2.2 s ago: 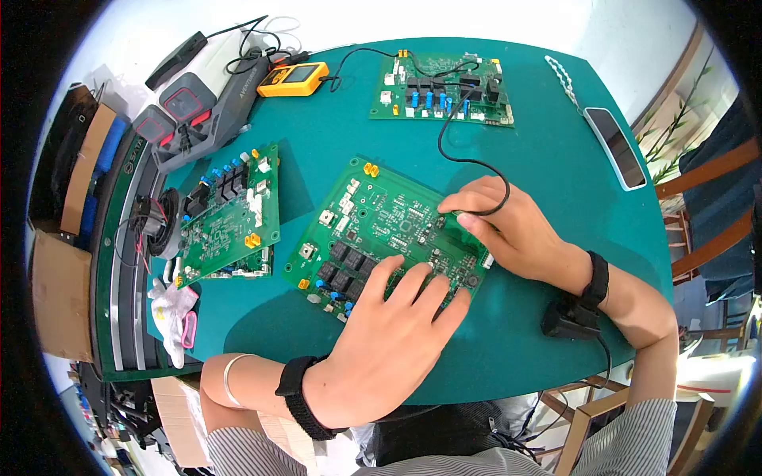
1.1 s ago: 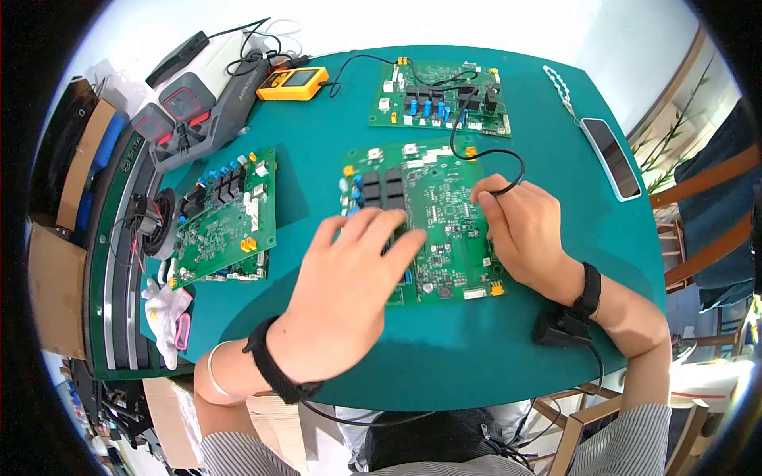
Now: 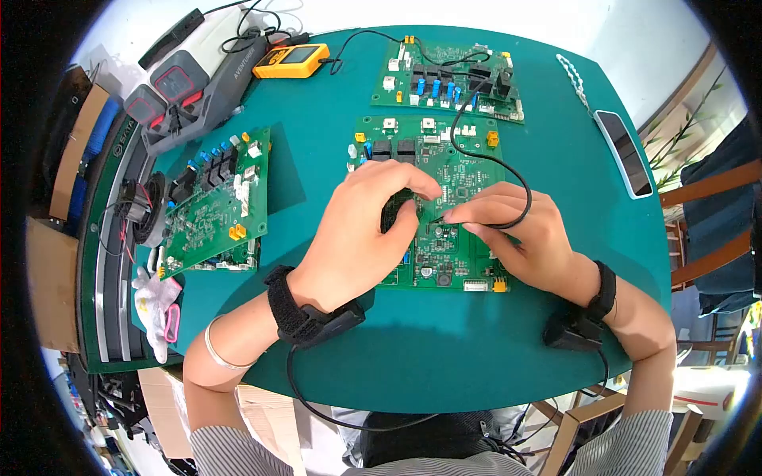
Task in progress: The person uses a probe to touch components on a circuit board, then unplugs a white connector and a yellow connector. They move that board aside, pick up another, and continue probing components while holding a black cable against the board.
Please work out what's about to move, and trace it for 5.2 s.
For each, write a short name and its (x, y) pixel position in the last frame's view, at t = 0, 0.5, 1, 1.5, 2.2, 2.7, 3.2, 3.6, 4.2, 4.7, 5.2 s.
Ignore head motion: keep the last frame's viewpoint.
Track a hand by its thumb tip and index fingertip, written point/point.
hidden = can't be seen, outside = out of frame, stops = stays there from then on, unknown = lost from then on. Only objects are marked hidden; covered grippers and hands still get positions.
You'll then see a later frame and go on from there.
green circuit board: (431, 205) (429, 204) (429, 203) (432, 204) (452, 234) (448, 237) stops
black cable probe with metal tip: (474, 221) (467, 225) (468, 228) (469, 236) (479, 233) (468, 237) (469, 237) (468, 241) (469, 243) stops
left hand: (406, 207)/(431, 193) (407, 199)/(412, 162) (411, 210)/(415, 155) (406, 218)/(422, 194) (411, 263)/(434, 249) (417, 254)/(454, 222) (424, 239)/(445, 213) stops
right hand: (469, 228)/(454, 219) (465, 232)/(447, 219) (465, 233)/(450, 220) (461, 243)/(444, 229) (475, 240)/(464, 235) (460, 250)/(447, 246) (467, 249)/(450, 247) (466, 252)/(449, 247) (468, 250)/(450, 252) (464, 254)/(448, 254) (464, 256)/(448, 256)

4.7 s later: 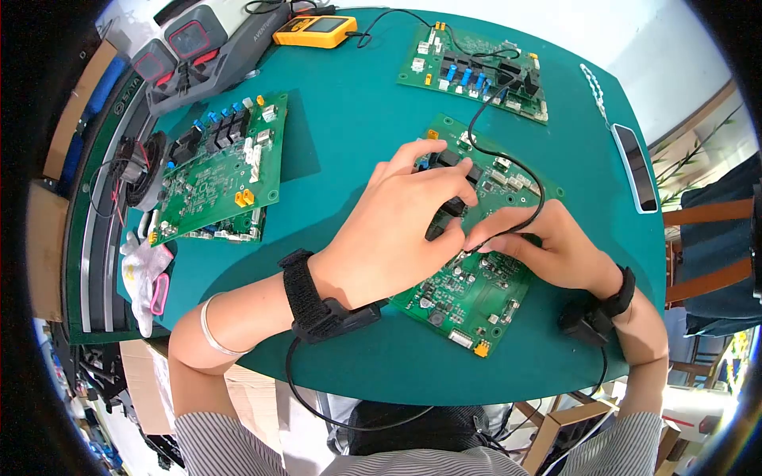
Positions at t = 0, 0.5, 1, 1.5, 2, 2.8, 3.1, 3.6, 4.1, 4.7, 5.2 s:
black cable probe with metal tip: (491, 238) (493, 238) (494, 238) (505, 251) (499, 264) (491, 251) (489, 246) (489, 251) (490, 248) (489, 248) (496, 235)
right hand: (488, 244)/(471, 243) (487, 246)/(470, 245) (485, 246)/(467, 242) (487, 261)/(469, 254) (479, 277)/(465, 265) (476, 266)/(471, 251) (476, 263)/(470, 245) (477, 263)/(468, 247) (476, 261)/(471, 247) (478, 260)/(472, 241) (484, 248)/(481, 228)

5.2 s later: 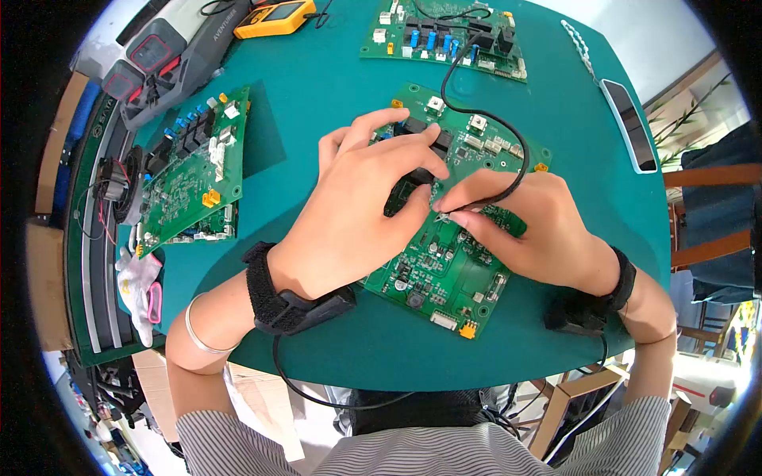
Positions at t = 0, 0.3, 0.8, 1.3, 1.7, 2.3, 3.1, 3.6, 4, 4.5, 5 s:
black cable probe with metal tip: (469, 206) (465, 219) (494, 158) (464, 236) (472, 244) (469, 221) (464, 226) (465, 227) (465, 230) (473, 283) (465, 288)
right hand: (457, 220)/(451, 199) (454, 232)/(446, 219) (487, 171)/(475, 163) (455, 251)/(444, 235) (456, 256)/(447, 245) (461, 237)/(453, 221) (459, 241)/(458, 216) (461, 243)/(458, 219) (462, 247)/(459, 224) (452, 293)/(450, 274) (451, 297)/(442, 280)

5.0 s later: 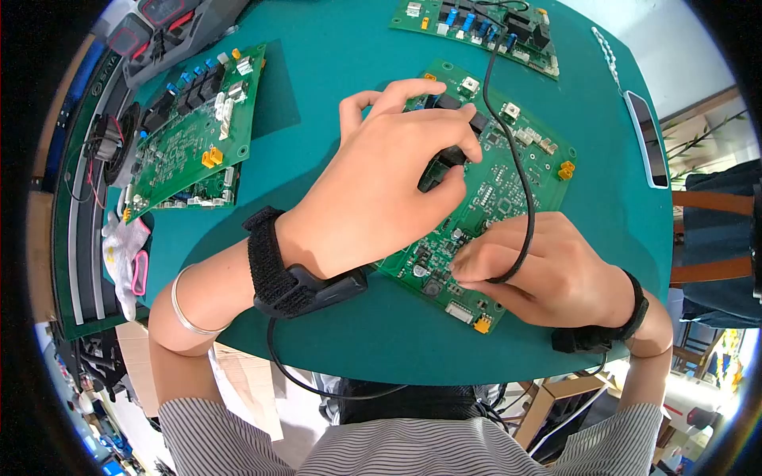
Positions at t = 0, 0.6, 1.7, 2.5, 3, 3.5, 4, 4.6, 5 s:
green circuit board: (469, 192) (470, 192) (472, 193) (490, 193) (487, 184) (494, 248) (520, 195) (507, 151) (506, 154)
black cable probe with metal tip: (491, 281) (489, 290) (487, 290) (456, 56) (494, 162) (363, 186) (369, 189) (376, 182) (379, 177)
right hand: (473, 289)/(469, 270) (466, 303)/(464, 287) (474, 308)/(472, 292) (505, 240)/(502, 186) (493, 154)/(481, 114) (551, 227)/(561, 209) (576, 189)/(590, 167) (558, 104)/(564, 95) (544, 136)/(533, 83)

